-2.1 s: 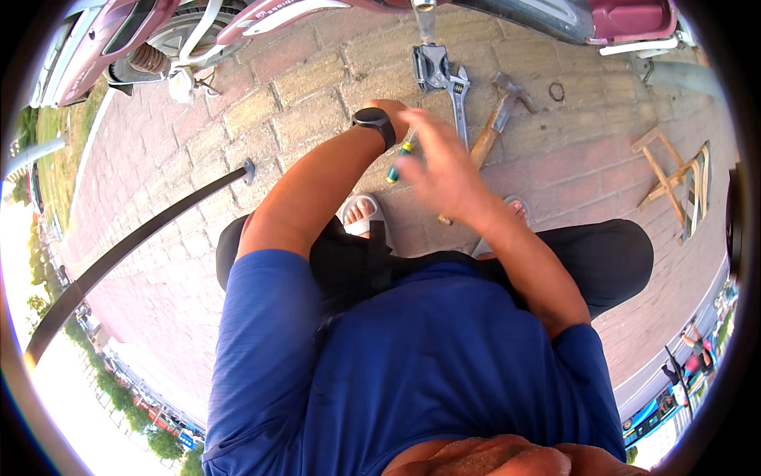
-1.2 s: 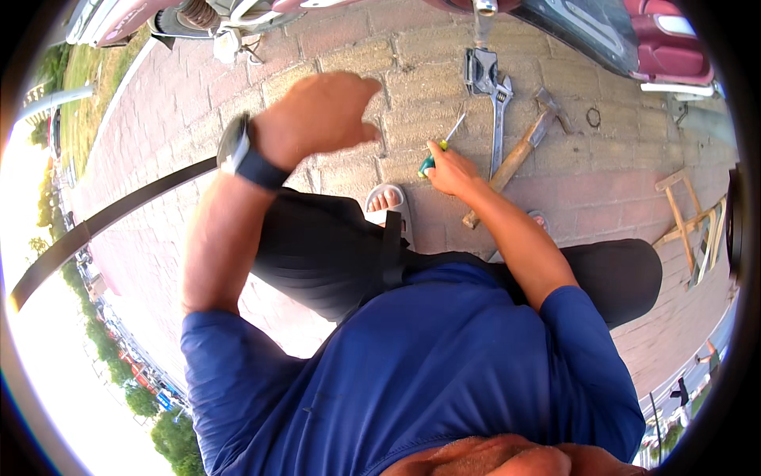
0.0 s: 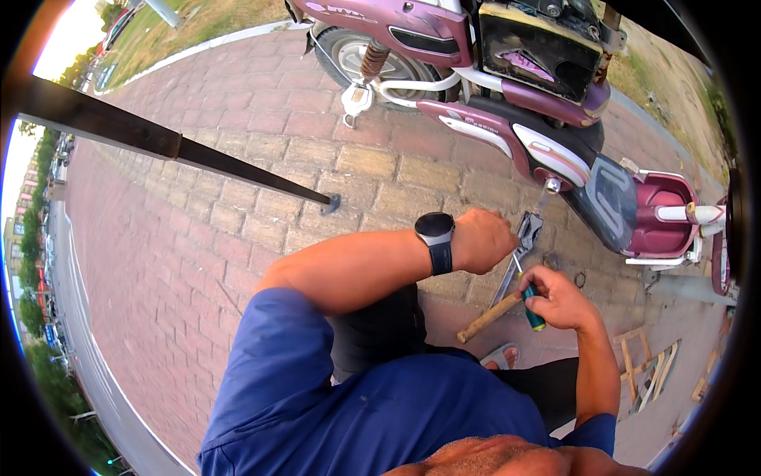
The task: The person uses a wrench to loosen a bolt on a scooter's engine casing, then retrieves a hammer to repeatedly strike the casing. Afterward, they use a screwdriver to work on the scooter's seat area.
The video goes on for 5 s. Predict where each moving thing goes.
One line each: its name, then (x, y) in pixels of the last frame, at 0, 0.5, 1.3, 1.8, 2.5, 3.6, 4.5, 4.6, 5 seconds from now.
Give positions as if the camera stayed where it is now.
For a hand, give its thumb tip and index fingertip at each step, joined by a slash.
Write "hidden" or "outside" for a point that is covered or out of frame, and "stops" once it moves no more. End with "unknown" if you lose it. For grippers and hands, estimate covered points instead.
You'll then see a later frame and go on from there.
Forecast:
green and yellow screwdriver: (527, 292) (540, 294) (523, 297) (499, 339) outside (612, 429) (672, 407) (672, 411) (657, 427)
left hand: (488, 261)/(499, 245) (501, 261)/(494, 251) (483, 272)/(477, 271) (467, 315)/(470, 285) (142, 260)/(143, 226) (590, 327)/(549, 415) (658, 396)/(645, 421) (659, 401)/(646, 424) (645, 416)/(631, 439)
right hand: (531, 303)/(522, 291) (554, 311)/(543, 282) (528, 315)/(518, 306) (498, 354)/(492, 355) outside outside (621, 407)/(620, 417) (624, 398)/(617, 406) (633, 381)/(628, 382)

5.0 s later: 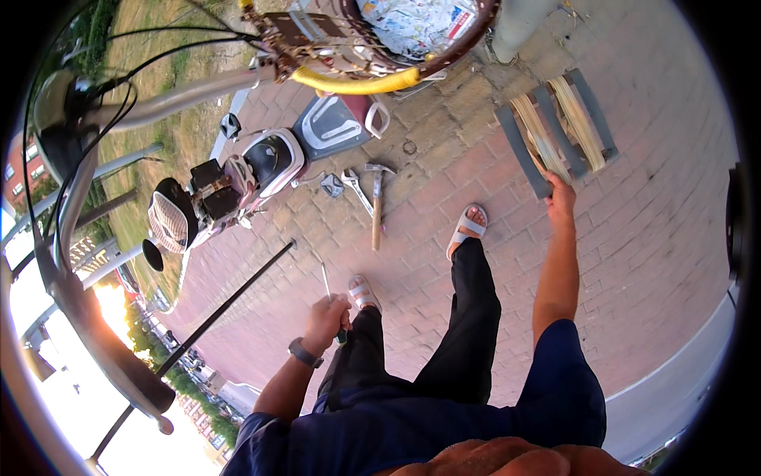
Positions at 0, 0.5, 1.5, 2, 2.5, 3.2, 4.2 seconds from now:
green and yellow screwdriver: (333, 307) (282, 342) (229, 373) (220, 368) (209, 367) (165, 307) (200, 240)
wooden folding stool with straps: (556, 131) (416, 232) (248, 312) (250, 329) (218, 340) (188, 283) (234, 281)
left hand: (341, 295)/(347, 309) (286, 338)/(295, 345) (224, 366)/(231, 368) (215, 363)/(221, 364) (205, 362)/(209, 362) (163, 300)/(168, 302) (201, 230)/(205, 236)
right hand: (548, 171)/(550, 172) (426, 265)/(438, 257) (263, 322)/(268, 313) (259, 338)/(265, 331) (231, 346)/(234, 343) (204, 288)/(208, 281) (248, 286)/(250, 284)

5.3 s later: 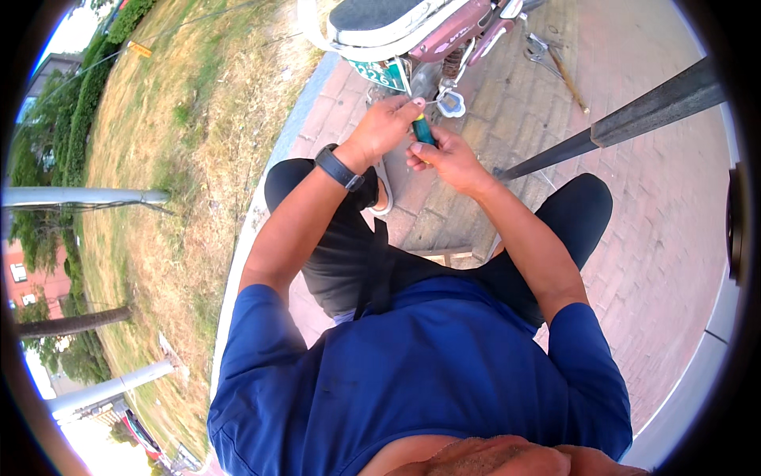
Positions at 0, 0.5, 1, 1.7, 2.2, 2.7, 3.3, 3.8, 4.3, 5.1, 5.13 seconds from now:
green and yellow screwdriver: (419, 118) (440, 121) (426, 91) (416, 66) (419, 65) (419, 67) (427, 68) (421, 69) (423, 69) (428, 104) (428, 104)
left hand: (420, 101)/(423, 112) (366, 60)/(349, 33) (367, 55)/(329, 23) (371, 54)/(324, 14) (367, 50)/(324, 18) (360, 66)/(343, 58) (420, 31)/outside (409, 38)/outside (395, 39)/(386, 1) (410, 41)/outside (410, 41)/outside
right hand: (413, 145)/(410, 142) (442, 150)/(442, 148) (419, 119)/(418, 112) (408, 100)/(404, 81) (433, 89)/(428, 78) (433, 90)/(425, 82) (437, 87)/(421, 85) (430, 88)/(416, 87) (431, 89)/(419, 89) (444, 117)/(435, 121) (444, 117)/(435, 120)

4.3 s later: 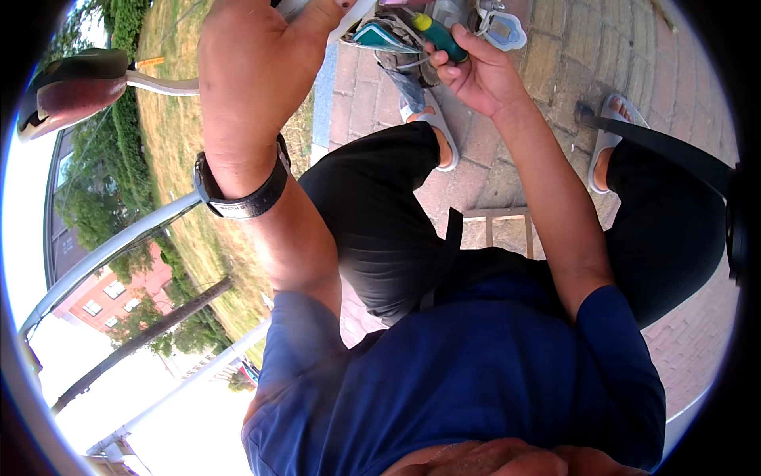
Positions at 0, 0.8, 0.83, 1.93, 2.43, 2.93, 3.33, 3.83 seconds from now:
green and yellow screwdriver: (422, 21) (459, 62) (459, 62) (534, 186) stops
left hand: outside outside outside outside (315, 64)/(254, 51) (333, 34)/(257, 1) (335, 41)/(249, 2) (334, 43)/(250, 5)
right hand: (461, 27)/(442, 30) (494, 59)/(483, 65) (494, 59)/(483, 65) outside unknown

